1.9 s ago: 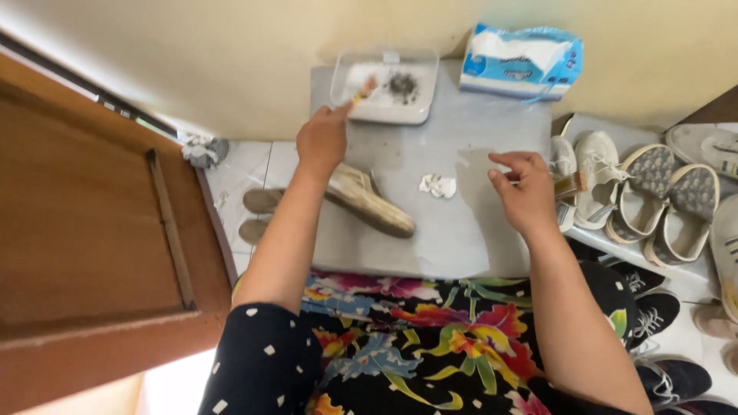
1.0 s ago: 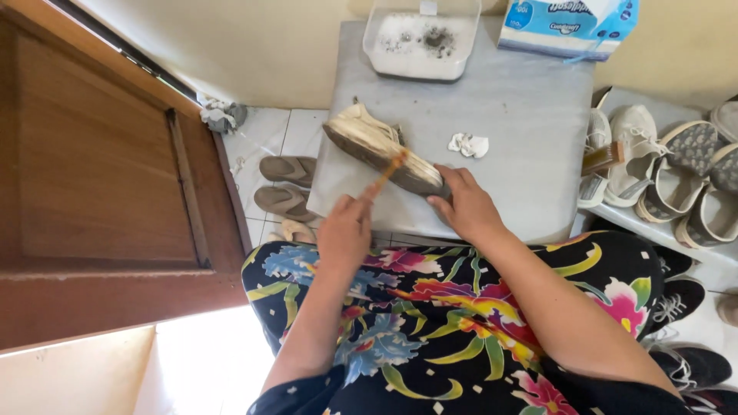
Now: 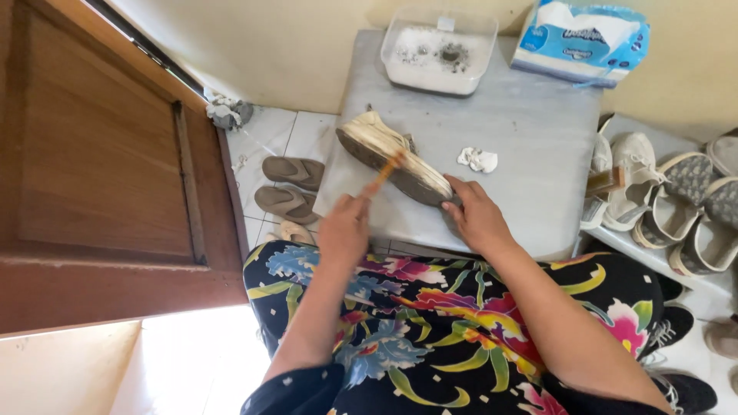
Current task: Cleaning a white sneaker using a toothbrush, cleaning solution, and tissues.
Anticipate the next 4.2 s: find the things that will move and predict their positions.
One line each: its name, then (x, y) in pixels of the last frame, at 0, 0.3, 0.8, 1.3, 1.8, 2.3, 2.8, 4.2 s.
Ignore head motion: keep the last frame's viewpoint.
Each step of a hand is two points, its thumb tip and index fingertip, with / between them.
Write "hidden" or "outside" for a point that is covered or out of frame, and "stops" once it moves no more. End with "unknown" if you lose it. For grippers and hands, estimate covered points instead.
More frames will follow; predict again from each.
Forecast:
orange toothbrush: (382, 176) (386, 181) (371, 171) (396, 184) (397, 179) (371, 169) (402, 186) (395, 176)
right hand: (444, 203)/(447, 180) (444, 202)/(447, 178) (443, 202)/(445, 177) (442, 202)/(445, 176) (442, 201)/(444, 175) (442, 201)/(444, 175) (442, 203)/(444, 178) (455, 207)/(466, 167)

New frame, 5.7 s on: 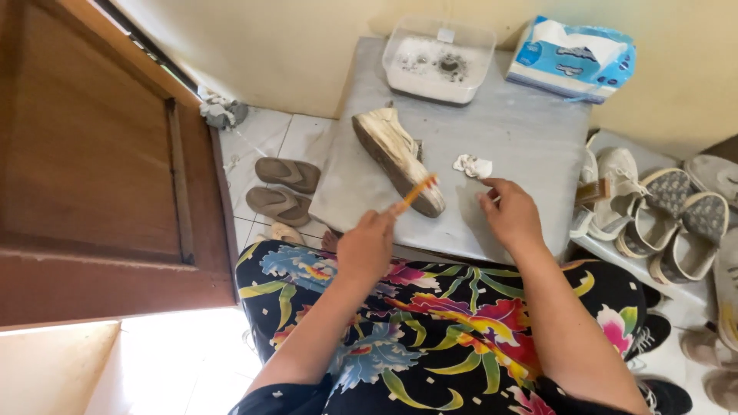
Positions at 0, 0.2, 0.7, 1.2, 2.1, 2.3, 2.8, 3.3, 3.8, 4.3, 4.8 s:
dirty white sneaker: (398, 159) (398, 159) (398, 159) (387, 162) (387, 161) (391, 160) (402, 180) (395, 200) stops
orange toothbrush: (409, 197) (417, 178) (478, 192) (418, 189) (415, 210) (402, 201) (479, 218) (464, 213) (434, 213) (472, 198) (444, 203)
left hand: (390, 229)/(398, 203) (408, 223)/(410, 186) (431, 225)/(420, 182) (379, 164)/(368, 136) (384, 163)/(374, 138) (371, 159)/(375, 138) (397, 194)/(381, 176) (402, 215)/(386, 188) stops
right hand: (482, 197)/(484, 181) (467, 210)/(457, 210) (473, 228)/(462, 226) (437, 223)/(427, 194) (439, 240)/(424, 213) (431, 233)/(415, 207) (481, 255)/(488, 214) (471, 250)/(467, 213) (454, 255)/(444, 220) (469, 245)/(463, 210) (460, 246)/(451, 216)

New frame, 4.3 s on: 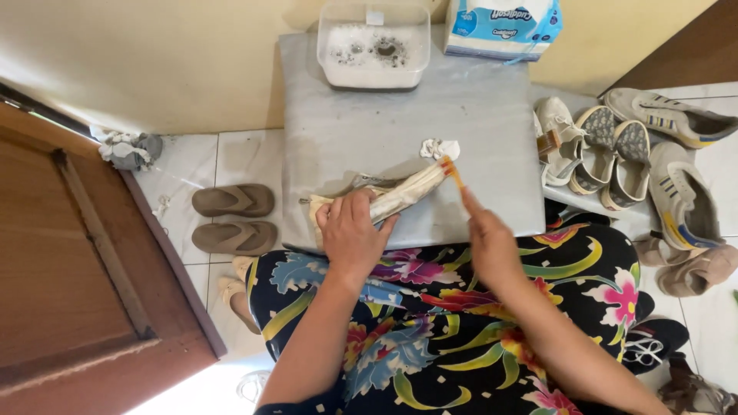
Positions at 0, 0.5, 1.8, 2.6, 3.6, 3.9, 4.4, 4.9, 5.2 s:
orange toothbrush: (459, 183) (433, 196) (438, 197) (461, 181) (429, 200) (451, 182) (441, 195) (418, 220) (410, 230)
left hand: (392, 217)/(372, 198) (392, 217)/(372, 197) (392, 217)/(372, 200) (392, 218)/(372, 200) (338, 225)/(320, 203) (370, 246)/(335, 204) (374, 240)/(345, 213) (371, 241)/(347, 221) (372, 240)/(348, 220)
right hand: (468, 231)/(454, 198) (461, 235)/(444, 207) (464, 233)/(451, 215) (475, 209)/(462, 180) (445, 247)/(430, 227) (470, 226)/(450, 188) (463, 238)/(442, 198) (450, 249)/(428, 216) (452, 258)/(427, 223)

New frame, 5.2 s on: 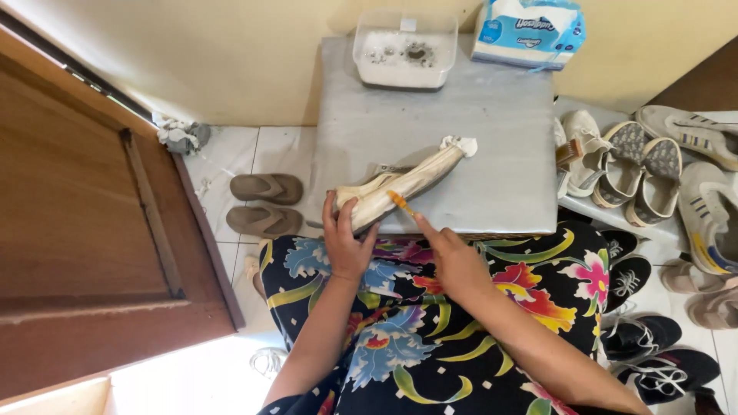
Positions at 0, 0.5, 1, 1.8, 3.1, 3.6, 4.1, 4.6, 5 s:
orange toothbrush: (409, 211) (469, 176) (493, 172) (455, 197) (503, 127) (480, 117) stops
left hand: (377, 222)/(355, 199) (381, 226)/(360, 204) (376, 226)/(369, 209) (375, 225)/(368, 209) (381, 226)/(352, 195) (344, 203)/(345, 190) (342, 199)/(350, 195) (337, 193)/(347, 199) (339, 192)/(347, 201)
right hand: (447, 243)/(427, 208) (482, 213)/(467, 181) (493, 214)/(484, 201) (470, 238)/(452, 204) (502, 159)/(504, 138) (472, 165)/(467, 148) (469, 154)/(464, 147) (461, 143)/(454, 140) (466, 140)/(457, 138)

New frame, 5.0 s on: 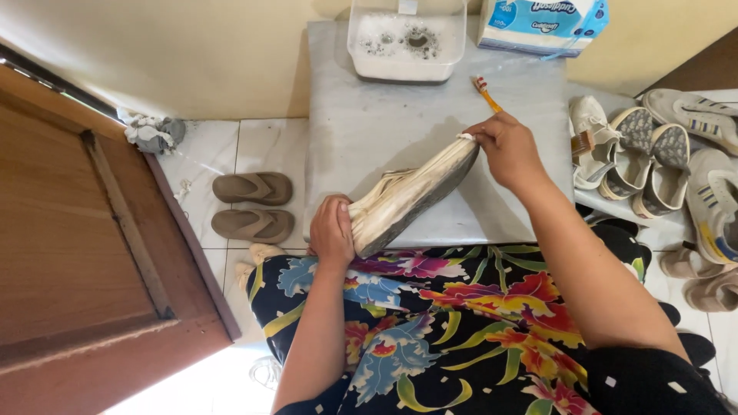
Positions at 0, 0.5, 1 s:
crumpled white tissue: (467, 137) (443, 149) (379, 223)
right hand: (479, 135)/(468, 133) (449, 156)/(441, 155) (382, 232)/(376, 219)

